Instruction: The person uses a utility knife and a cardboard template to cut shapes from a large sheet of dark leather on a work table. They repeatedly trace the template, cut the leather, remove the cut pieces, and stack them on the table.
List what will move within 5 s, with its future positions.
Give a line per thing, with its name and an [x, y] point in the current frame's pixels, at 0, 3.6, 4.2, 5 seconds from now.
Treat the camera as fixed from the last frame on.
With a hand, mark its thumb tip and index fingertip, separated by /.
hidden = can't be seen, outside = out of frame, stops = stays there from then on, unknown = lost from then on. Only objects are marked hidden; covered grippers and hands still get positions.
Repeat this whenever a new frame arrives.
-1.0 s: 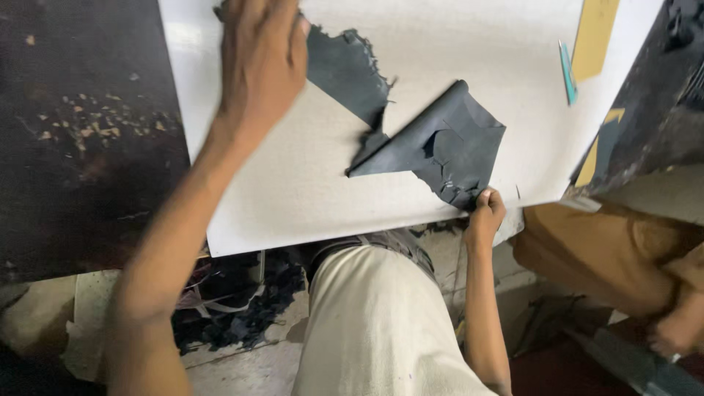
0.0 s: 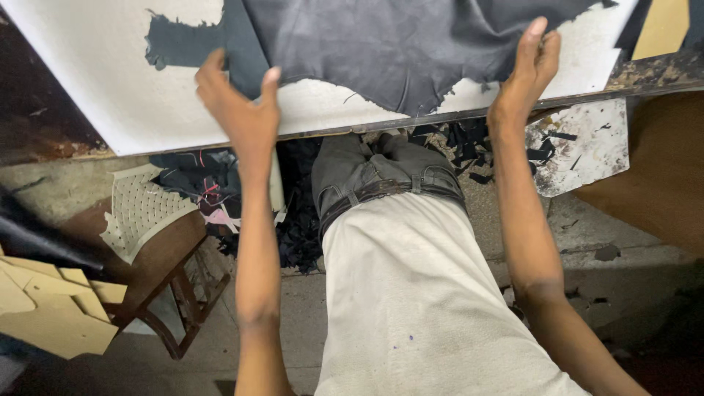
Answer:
large dark leather sheet: [385, 46] [305, 37] stops
yellow cardboard template with hole: hidden outside [411, 6] [425, 25]
teal utility knife: hidden [563, 89] [584, 9] [631, 11]
left hand: [276, 70]/[218, 51] outside [369, 80]/[368, 65] [470, 79]/[483, 35]
right hand: [533, 24]/[524, 46] [520, 87]/[504, 92] [550, 14]/outside [599, 5]/outside

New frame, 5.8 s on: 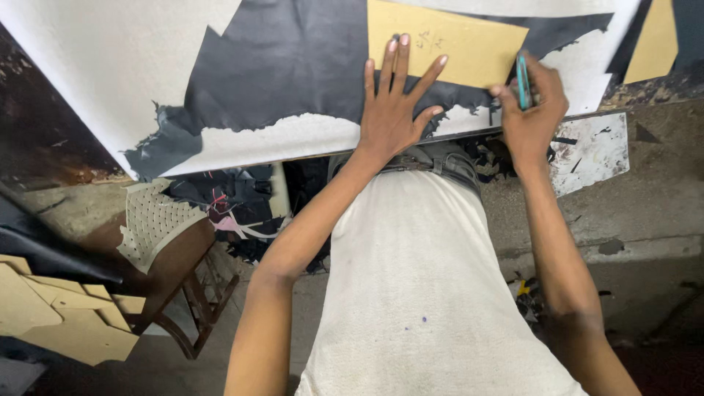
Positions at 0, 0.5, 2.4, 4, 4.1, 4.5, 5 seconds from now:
yellow cardboard template with hole: [442, 46] [397, 73] [397, 73] [397, 73] [397, 73] [389, 77] outside
teal utility knife: [523, 81] hidden [385, 80] [527, 118] [528, 114] [531, 103] [556, 112]
dark leather cut panel: hidden hidden hidden hidden hidden [484, 37] outside
left hand: [444, 107]/[444, 58] [458, 112]/[452, 71] unknown
right hand: [503, 82]/[515, 57] [421, 32]/[410, 5] [388, 78]/[388, 68] [471, 118]/[458, 94] [530, 125]/[520, 103] [530, 105]/[524, 91] [565, 69]/[552, 77]

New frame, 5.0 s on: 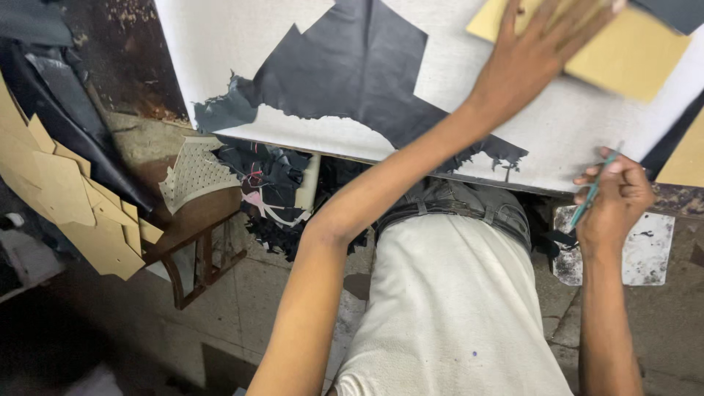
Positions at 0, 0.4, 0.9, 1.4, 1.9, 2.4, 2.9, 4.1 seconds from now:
large dark leather sheet: [347, 77] [334, 85] [290, 92] [252, 84] stops
yellow cardboard template with hole: [588, 42] [629, 130] [664, 134] outside [666, 145] [563, 124] [379, 84] [315, 93]
teal utility knife: [591, 195] [661, 202] [656, 210] [640, 242] [604, 237] [567, 201] [443, 106] [353, 63]
left hand: [531, 53]/[619, 25] [465, 113]/[475, 72] [301, 93]/[291, 63] [296, 102]/[297, 68] [293, 106]/[296, 70] [302, 97]/[301, 78] [324, 108]/[327, 85] [395, 154]/[394, 116]
right hand: [610, 156]/[596, 160] [627, 166]/[626, 162] [642, 176]/[640, 173] [681, 217]/[665, 207] [641, 214]/[630, 203] [573, 167]/[561, 175] [425, 99]/[436, 103] [353, 80]/[334, 56]

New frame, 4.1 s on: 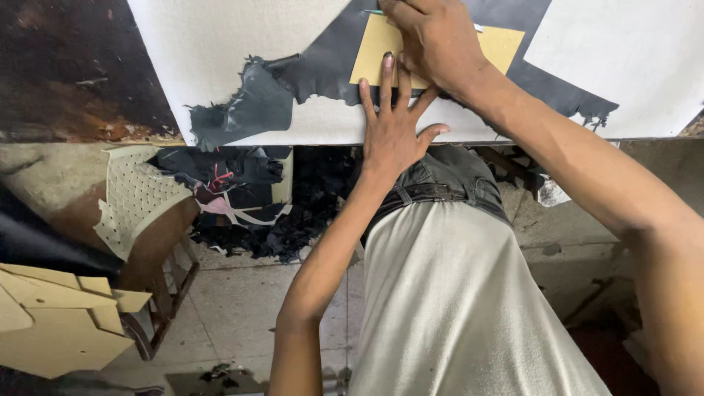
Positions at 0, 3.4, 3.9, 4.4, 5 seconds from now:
yellow cardboard template with hole: [438, 53] [438, 53] [501, 26] outside outside
teal utility knife: [412, 18] hidden [634, 33] outside [486, 67]
ragged triangular leather offcut: hidden [496, 126] [547, 107] stops
right hand: [404, 40]/[389, 9] [511, 128]/[493, 109] [631, 10]/[625, 13] outside [458, 71]/[477, 74]

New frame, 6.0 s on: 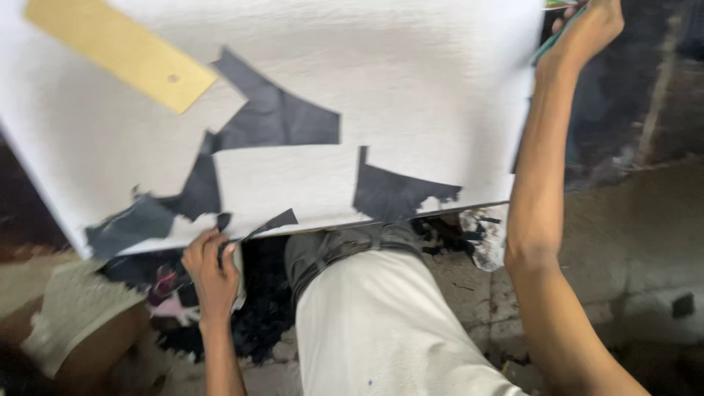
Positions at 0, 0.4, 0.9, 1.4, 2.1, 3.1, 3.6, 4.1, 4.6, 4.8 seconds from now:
teal utility knife: [556, 38] [220, 159] [287, 170] [315, 167] [338, 182] [250, 191] [335, 190] [259, 238] [220, 208] [221, 245]
narrow dark leather strip: hidden [137, 221] [132, 214] [238, 207] [264, 199] [260, 207] stops
left hand: [232, 242]/[222, 235] [191, 181]/[180, 181] [216, 184]/[207, 190] [174, 222]/[165, 221] [218, 205]/[207, 204] [201, 199]/[199, 189] [210, 200]/[205, 191] [208, 202]/[202, 193] [207, 204]/[198, 198] [202, 206]/[196, 200]
right hand: outside/[549, 9] [236, 164]/[225, 150] [292, 174]/[290, 165] [310, 172]/[317, 161] [323, 189]/[333, 190] [252, 198]/[221, 182] [336, 203]/[313, 180] [257, 228]/[256, 214] [221, 224]/[224, 207] [223, 255]/[225, 235]

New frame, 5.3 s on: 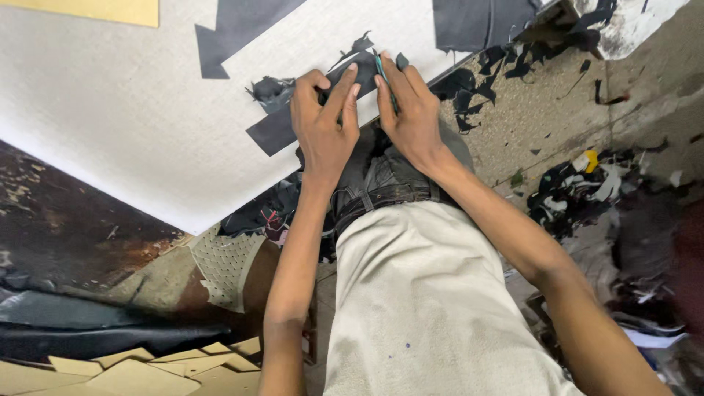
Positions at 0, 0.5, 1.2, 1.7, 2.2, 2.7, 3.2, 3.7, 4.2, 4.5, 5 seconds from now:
large dark leather sheet: [248, 20] [248, 20] [248, 20] [248, 20] [248, 20] [248, 20] outside [287, 29] [279, 27] stops
teal utility knife: [382, 69] [389, 123] [441, 125] [573, 52] outside outside outside outside outside outside [380, 34]
narrow dark leather strip: [308, 108] [308, 108] [384, 104] [512, 56] outside hidden hidden hidden hidden hidden hidden
small ragged leather trimmings: [272, 91] [272, 91] [286, 85] [351, 46] [319, 163] hidden hidden hidden hidden hidden hidden
left hand: [347, 92]/[344, 71] [351, 87]/[332, 73] [265, 88]/[258, 76] [391, 82]/[365, 53] [333, 170]/[331, 165] [232, 96]/[220, 92] [221, 27]/[221, 46] [273, 85]/[243, 60] [298, 70]/outside [293, 74]/[267, 7] [290, 87]/[244, 1]
right hand: [380, 83]/[382, 57] [386, 141]/[389, 115] [431, 123]/[429, 105] [562, 38]/[555, 25] outside outside outside outside [319, 39]/[274, 39] [356, 16]/[323, 11] [390, 37]/[372, 20]

